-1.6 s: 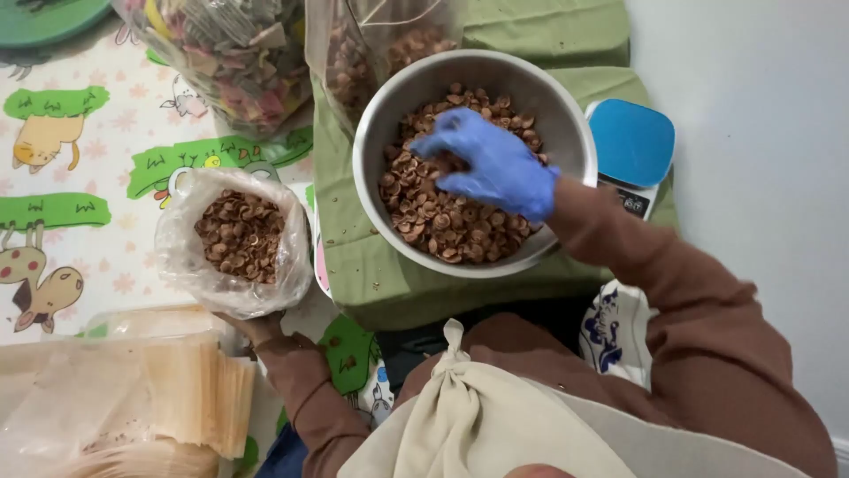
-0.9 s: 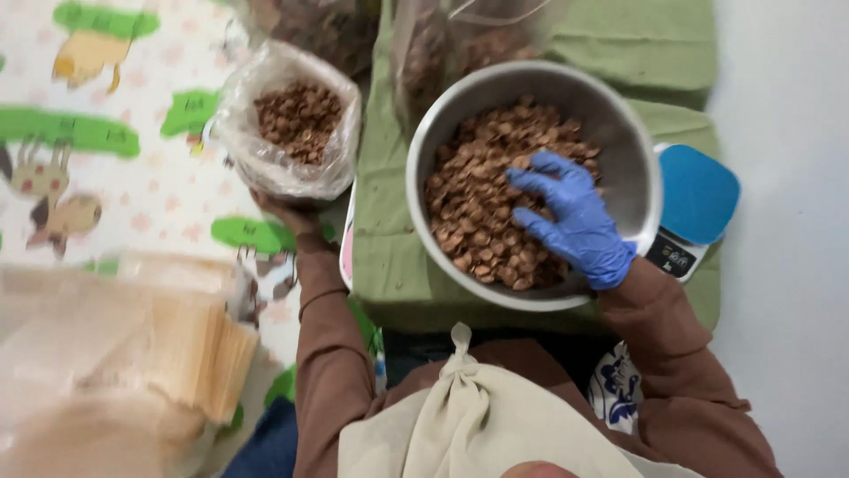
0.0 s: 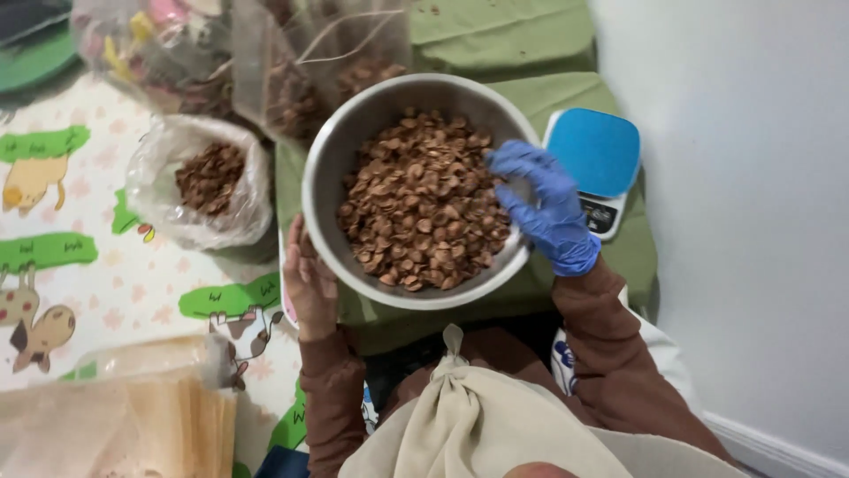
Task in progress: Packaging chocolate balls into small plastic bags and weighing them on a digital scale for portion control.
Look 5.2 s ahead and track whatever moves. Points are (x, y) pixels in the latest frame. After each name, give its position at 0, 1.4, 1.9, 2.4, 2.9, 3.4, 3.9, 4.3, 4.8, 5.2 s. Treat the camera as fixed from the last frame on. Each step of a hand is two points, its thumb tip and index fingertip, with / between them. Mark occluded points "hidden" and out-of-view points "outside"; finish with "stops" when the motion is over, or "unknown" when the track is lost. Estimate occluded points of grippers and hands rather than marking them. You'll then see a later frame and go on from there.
steel bowl of chocolate cereal: (424, 191) (429, 179) (479, 153) (524, 139) (550, 155) (561, 151) (558, 154) (560, 153) (574, 155) (574, 155)
digital scale with blue top: (592, 169) (575, 140) (506, 184) (405, 249) stops
clear zip pouch of chocolate cereal: (361, 60) (361, 60) (361, 60) (361, 60) (361, 60) (361, 60) (361, 72) (365, 88) (353, 106) (358, 234)
left hand: (287, 252)/(296, 219) (372, 311)/(356, 318) (412, 280)/(407, 263) (469, 240)/(465, 228) (509, 243)/(500, 237) (373, 169)/(347, 145) (309, 68)/(313, 61) (319, 69)/(327, 63) (305, 71)/(321, 63) (298, 178)/(320, 190)
right hand: (490, 183)/(488, 165) (556, 164)/(560, 159) (581, 175)/(580, 165) (653, 168)/(657, 142) (665, 175)/(665, 161) (559, 196)/(571, 161) (465, 244)/(471, 203) (499, 257)/(511, 247) (504, 247)/(508, 218) (455, 266)/(466, 204)

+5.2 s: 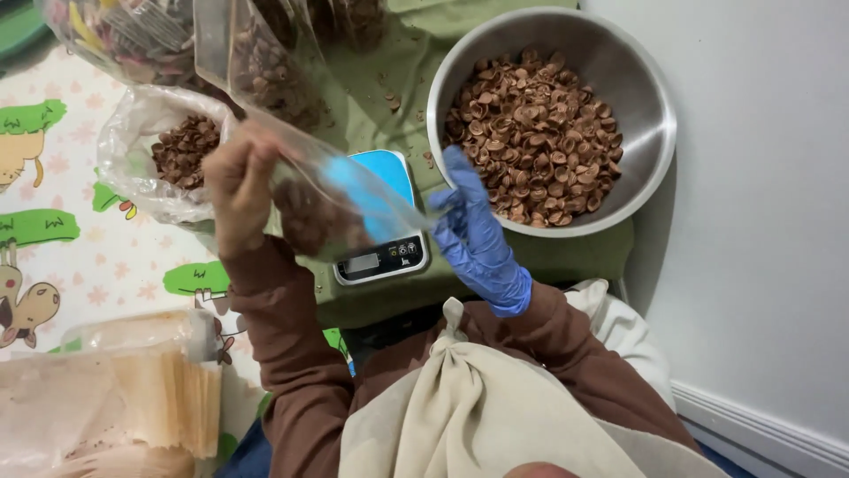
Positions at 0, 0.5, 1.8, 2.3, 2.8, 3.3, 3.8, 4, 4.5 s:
clear zip pouch of chocolate cereal: (332, 197) (367, 190) (424, 152) (441, 101) (459, 79) (451, 123) (456, 114) (455, 98) (463, 93)
left hand: (270, 140)/(296, 155) (346, 142)/(358, 154) (410, 257)/(448, 127) (414, 217)/(409, 91) (412, 212)/(410, 86) (424, 245)/(440, 102) (424, 230)/(434, 102) (418, 216)/(428, 93) (410, 197)/(450, 90)
right hand: (429, 228)/(440, 166) (419, 241)/(431, 170) (435, 236)/(446, 197) (492, 202)/(494, 178) (463, 226)/(455, 155) (435, 230)/(431, 186) (441, 229)/(419, 181) (458, 218)/(435, 170) (511, 187)/(501, 93)

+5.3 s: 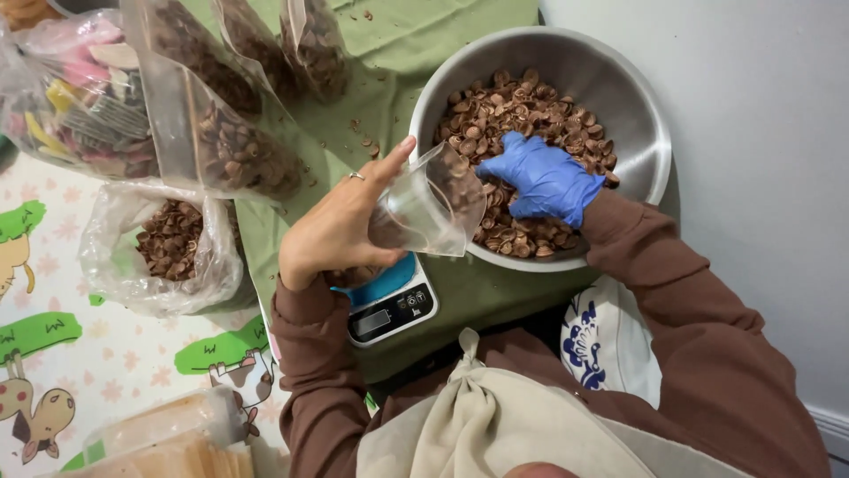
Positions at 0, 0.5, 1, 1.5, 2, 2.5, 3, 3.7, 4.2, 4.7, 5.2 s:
clear zip pouch of chocolate cereal: (414, 216) (412, 219) (407, 210) (408, 208) (402, 206) (399, 208) (400, 207) (400, 208) (401, 204) (402, 208) (407, 207)
handful of chocolate cereal: hidden (503, 158) (506, 145) (526, 122) (478, 134) (457, 156) (454, 166) (453, 162) (451, 151) hidden hidden
left hand: (398, 257)/(407, 141) (401, 258)/(404, 143) (401, 248)/(393, 129) (405, 243)/(396, 132) (405, 243)/(390, 124) (406, 245)/(390, 122) (407, 243)/(389, 122) (405, 242)/(391, 123) (403, 244)/(390, 124) (400, 244)/(390, 129) (403, 246)/(394, 132)
right hand: (511, 209)/(474, 172) (487, 179)/(478, 157) (483, 169)/(479, 140) (536, 78)/(521, 93) (494, 79)/(469, 101) (466, 103)/(448, 139) (465, 109)/(451, 145) (472, 97)/(445, 133) (476, 88)/(444, 90) (461, 103)/(446, 104) (484, 167)/(472, 99)

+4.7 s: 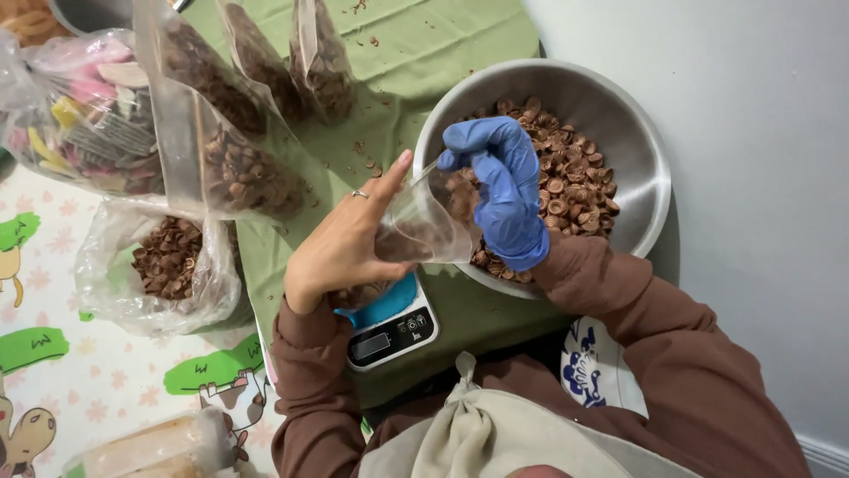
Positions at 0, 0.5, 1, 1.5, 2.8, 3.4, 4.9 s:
right hand: (475, 134)/(460, 135) (492, 193)/(480, 126) (484, 207)/(473, 158) (494, 221)/(470, 163) (501, 186)/(488, 170) (507, 180)/(496, 164) (495, 192)/(483, 175)

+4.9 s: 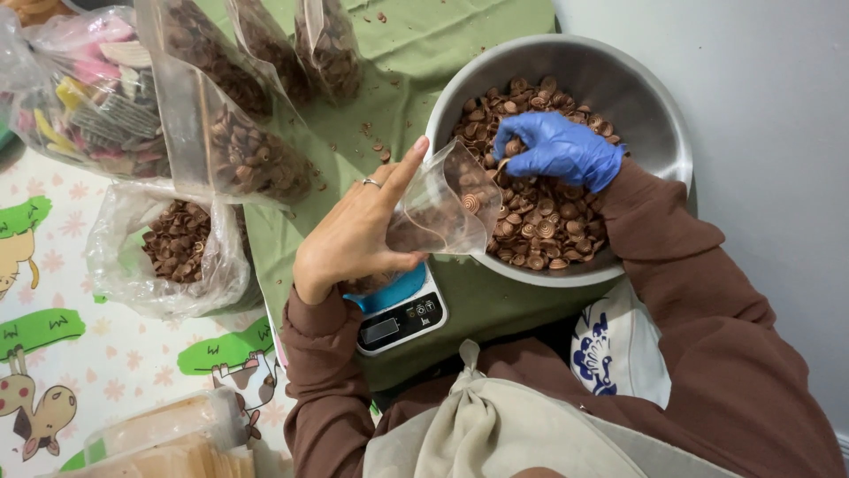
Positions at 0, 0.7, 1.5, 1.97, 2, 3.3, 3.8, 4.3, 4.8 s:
handful of chocolate cereal: (513, 147) (531, 123) (539, 106) (531, 125) (529, 128) (498, 161) (484, 185) (483, 195) hidden
right hand: (505, 174)/(493, 157) (522, 110)/(512, 107) (540, 59)/(513, 76) (542, 73)/(520, 92) (540, 76)/(515, 97) (499, 119)/(482, 129) (492, 135)/(476, 141) (499, 151)/(475, 175) (535, 128)/(504, 132)

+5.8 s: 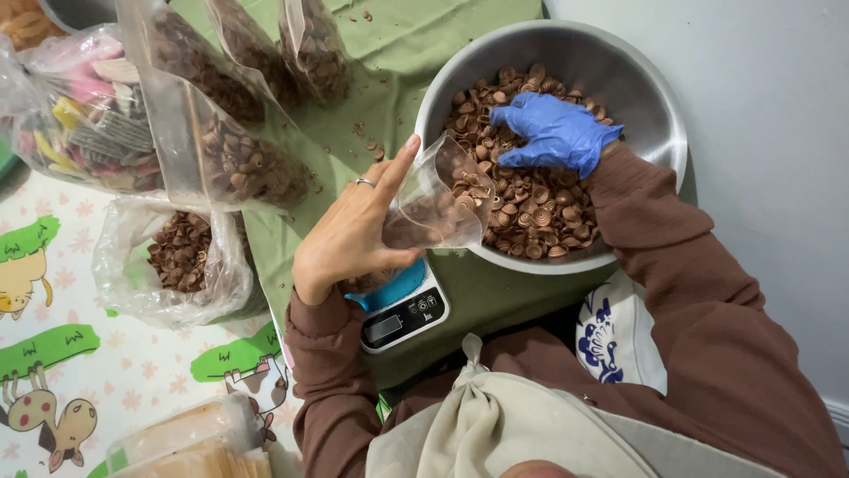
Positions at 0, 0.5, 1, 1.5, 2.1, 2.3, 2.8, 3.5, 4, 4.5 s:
right hand: (493, 158)/(489, 120) (497, 165)/(500, 141) (496, 166)/(497, 130) (495, 212)/(454, 145) (507, 198)/(461, 171) (507, 191)/(459, 168) (507, 203)/(491, 188) (501, 184)/(494, 179) stops

